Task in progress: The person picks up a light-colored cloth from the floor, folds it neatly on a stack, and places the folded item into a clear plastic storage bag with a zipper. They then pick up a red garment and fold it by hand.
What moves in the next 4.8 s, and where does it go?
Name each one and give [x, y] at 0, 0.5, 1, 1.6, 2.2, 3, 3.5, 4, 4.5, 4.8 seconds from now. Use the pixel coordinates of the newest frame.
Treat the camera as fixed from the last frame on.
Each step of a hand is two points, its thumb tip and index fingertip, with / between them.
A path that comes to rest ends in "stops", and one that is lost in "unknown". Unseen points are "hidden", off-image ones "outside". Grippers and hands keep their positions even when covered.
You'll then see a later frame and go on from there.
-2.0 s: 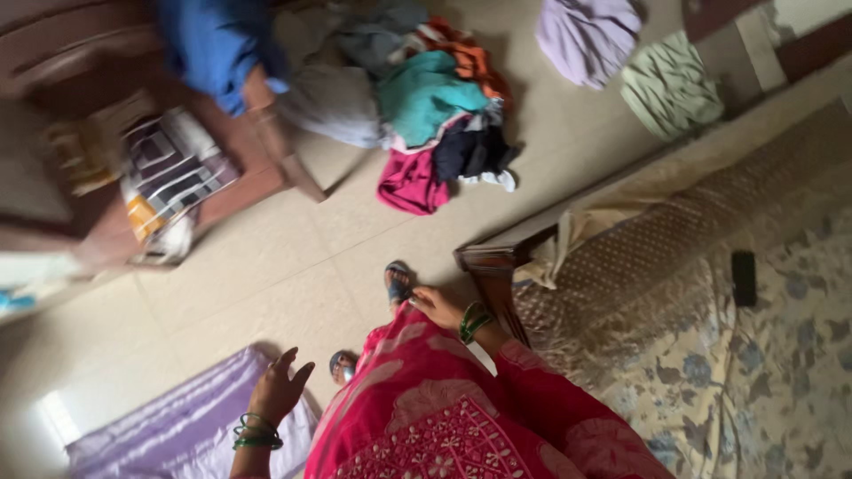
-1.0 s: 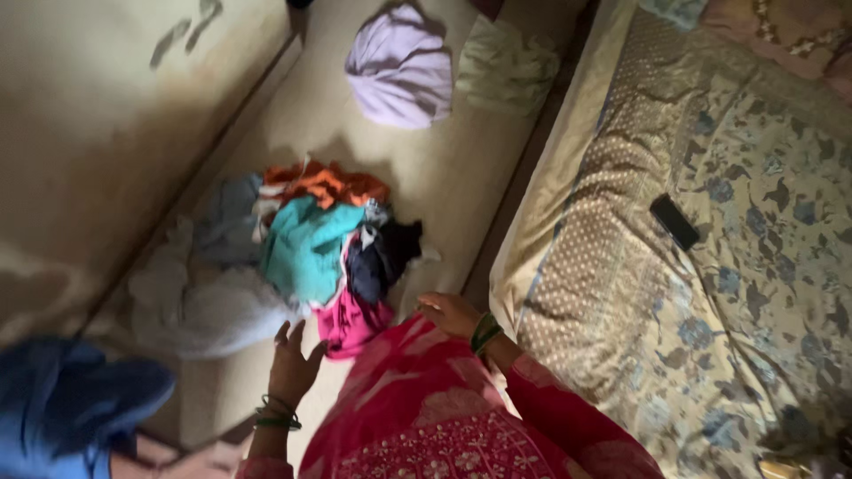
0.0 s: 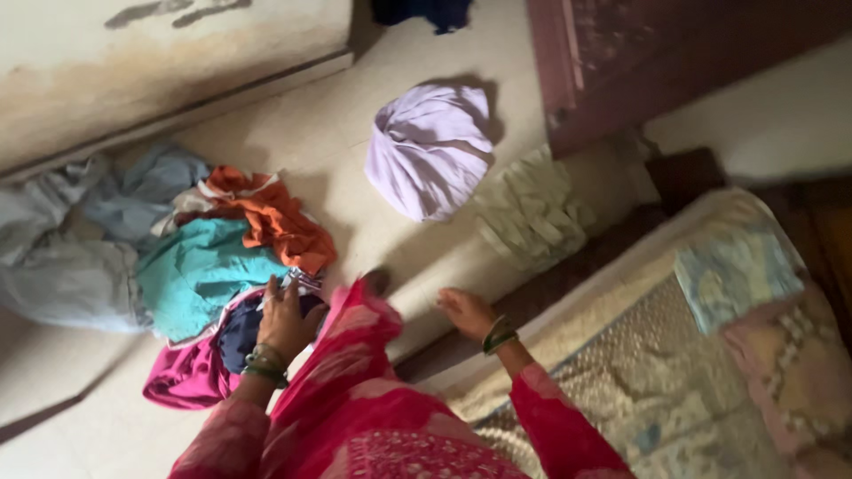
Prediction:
light lavender garment: [430, 149] [430, 149] [430, 149] [426, 137] [366, 189] [253, 453] [168, 397] outside outside outside
left hand: [325, 310]/[293, 276] [387, 236]/[355, 220] [412, 237]/[388, 238] [400, 271]/[387, 275] [418, 265]/[390, 274] outside/[206, 425] outside outside outside outside
right hand: [441, 305]/[441, 294] [445, 214]/[441, 205] [431, 213]/[425, 205] [443, 199]/[443, 197] [373, 210]/[372, 203] [286, 303]/[252, 295] [106, 331]/[125, 345] outside outside outside

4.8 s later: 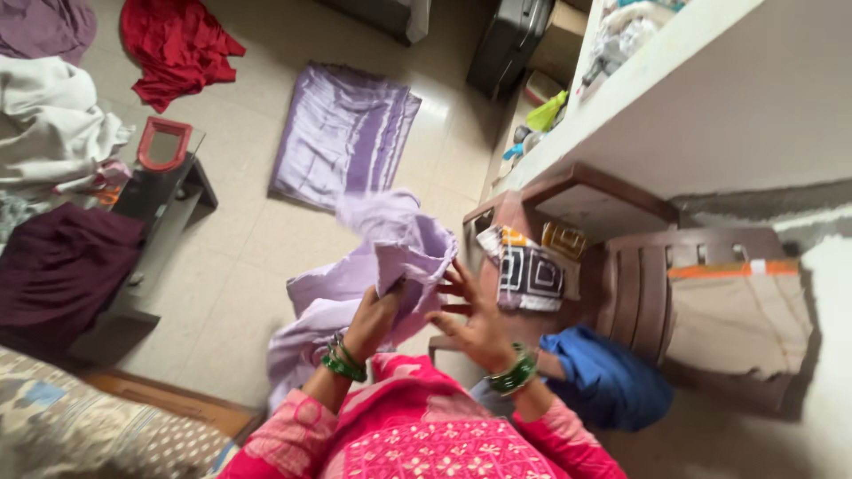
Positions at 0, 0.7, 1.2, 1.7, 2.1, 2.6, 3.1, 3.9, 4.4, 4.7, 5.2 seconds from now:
light lavender garment: [373, 273] [423, 223] [415, 237] [430, 191] [400, 147] [416, 118] [429, 111] [423, 186] [448, 176] [448, 171] [434, 152]
left hand: [402, 289]/[413, 289] [433, 258]/[441, 247] [415, 240]/[401, 199] [298, 122]/[305, 114] [287, 55]/[298, 39] [231, 52]/[235, 35] [337, 35]/[346, 48] [391, 148]/[395, 134] [439, 122]/[469, 102] [420, 153]/[428, 136] [453, 86]/[453, 52]
right hand: [432, 318]/[452, 257] [459, 234]/[452, 227] [462, 226]/[460, 211] [559, 171]/[559, 158] [563, 134]/[558, 132] [612, 129]/[610, 118] [551, 72]/[541, 65] [476, 155]/[467, 143] [507, 134]/[499, 123] [495, 144]/[484, 139] [469, 117]/[474, 88]

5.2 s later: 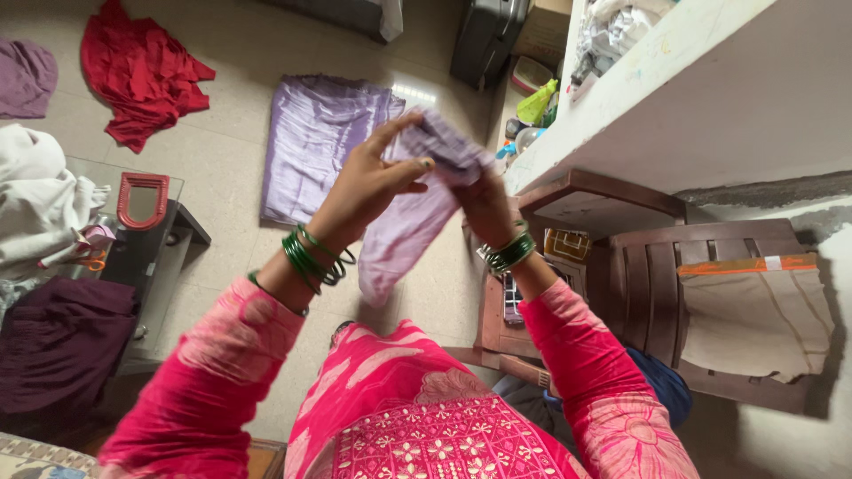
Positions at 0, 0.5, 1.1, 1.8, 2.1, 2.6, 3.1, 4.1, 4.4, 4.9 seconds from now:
light lavender garment: [415, 206] [524, 143] [468, 327] [420, 282] [411, 254] [383, 202] [371, 86] [320, 180] stops
shiny purple satin cloth: [324, 144] [324, 144] [324, 144] [324, 144] [324, 144] [324, 144] [324, 144] [324, 144] [318, 171] [319, 170]
left hand: [421, 167]/[417, 121] [409, 245]/[429, 218] [415, 396]/[464, 374] [348, 239]/[362, 235] [271, 220]/[280, 216] [300, 226]/[302, 230] [286, 184]/[279, 188] [270, 236]/[256, 234] [282, 226]/[253, 227] [288, 214]/[281, 219]
right hand: [446, 180]/[447, 148] outside [460, 196]/[472, 174] [437, 265]/[415, 263] [432, 225]/[421, 221] [398, 152]/[391, 153] [373, 40]/[368, 39] [359, 231]/[370, 229] [362, 226]/[393, 222] [366, 223]/[370, 229]

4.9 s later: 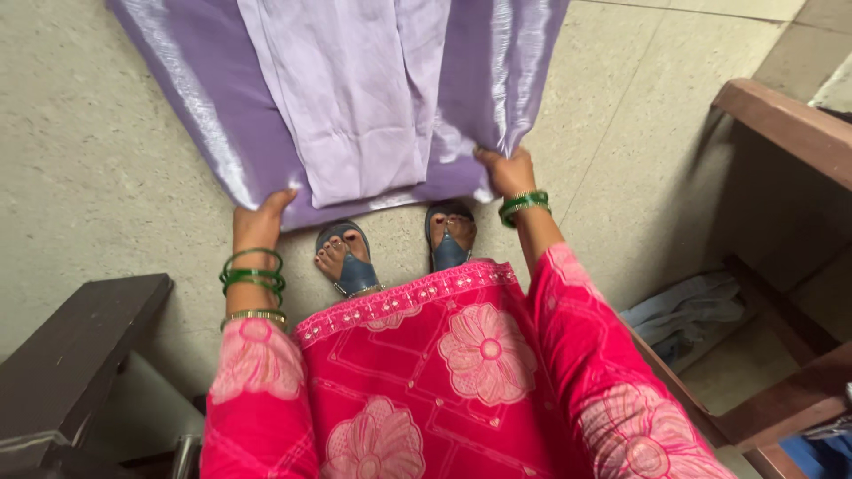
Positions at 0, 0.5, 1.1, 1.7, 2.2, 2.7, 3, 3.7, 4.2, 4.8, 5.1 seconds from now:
light lavender garment: [353, 93] [389, 228] hidden hidden hidden hidden hidden hidden hidden hidden hidden
shiny purple satin cloth: [353, 104] [383, 183] [393, 93] [371, 99] [396, 56] stops
left hand: [293, 191]/[277, 183] [307, 369]/[305, 362] [285, 42]/[216, 14] [357, 105]/[258, 30] [385, 341]/[305, 268] outside unknown
right hand: [479, 149]/[483, 143] [519, 317]/[508, 313] outside/[550, 8] [424, 97]/[463, 33] [505, 286]/[543, 214] outside unknown

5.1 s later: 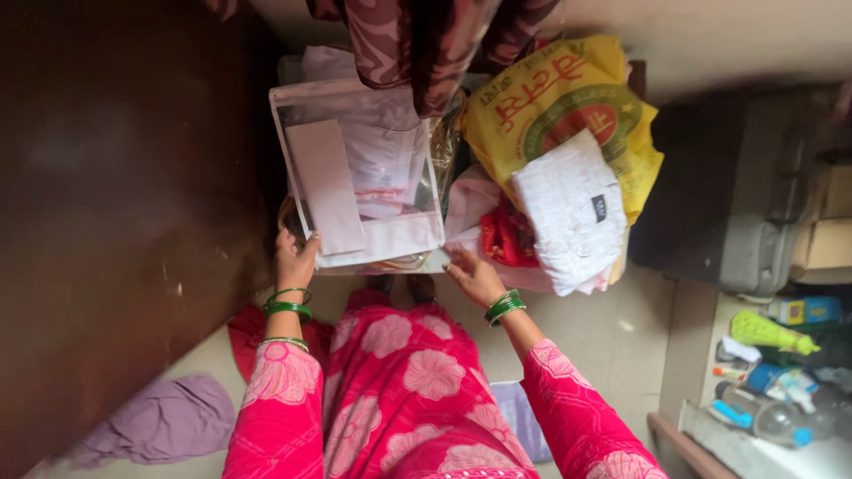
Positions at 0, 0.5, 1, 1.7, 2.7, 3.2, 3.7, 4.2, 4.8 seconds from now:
clear zipper bag with tan trim: [419, 206] [419, 206] [442, 192] [511, 232] [642, 458] [656, 476] outside outside outside
white-edged clear storage case: [357, 173] [351, 171] [345, 174] [348, 202] [413, 235] stops
left hand: [318, 236]/[288, 228] [316, 206]/[300, 199] [315, 182]/[294, 175] [307, 206]/[306, 204] [583, 382]/[597, 366] outside outside outside outside
right hand: [447, 269]/[455, 253] [425, 222]/[437, 214] [433, 221]/[444, 211] [546, 290]/[539, 284] outside outside outside outside outside

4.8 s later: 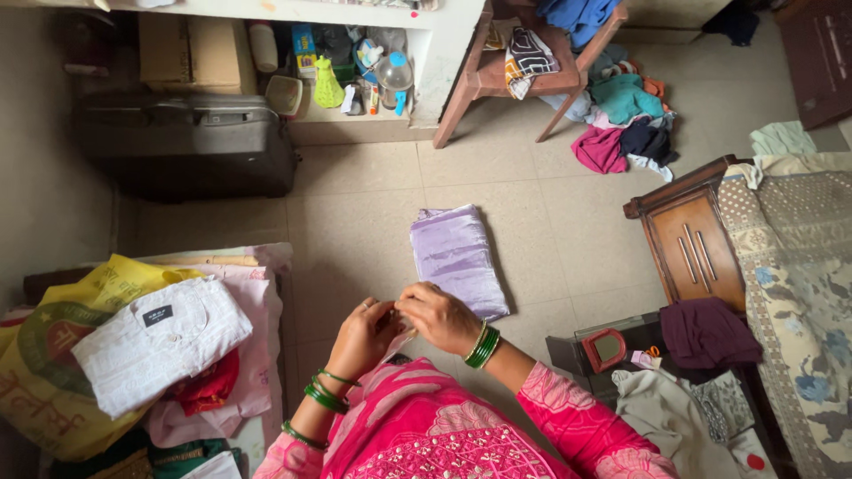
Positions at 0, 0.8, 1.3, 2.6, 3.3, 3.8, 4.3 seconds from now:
clear zipper bag with tan trim: [397, 335] [382, 299] [406, 287] [429, 313] [435, 310] [424, 312] [393, 315]
left hand: [402, 324]/[396, 307] [385, 300]/[381, 291] [400, 291]/[397, 279] [425, 316]/[410, 315] [390, 347]/[370, 312] [392, 331]/[394, 311] [382, 318]/[378, 286]
right hand: [411, 313]/[399, 305] [405, 279]/[403, 276] [430, 261]/[430, 258] [430, 309]/[436, 305] [476, 281]/[482, 279] [503, 257]/[504, 258] [462, 294]/[469, 291]

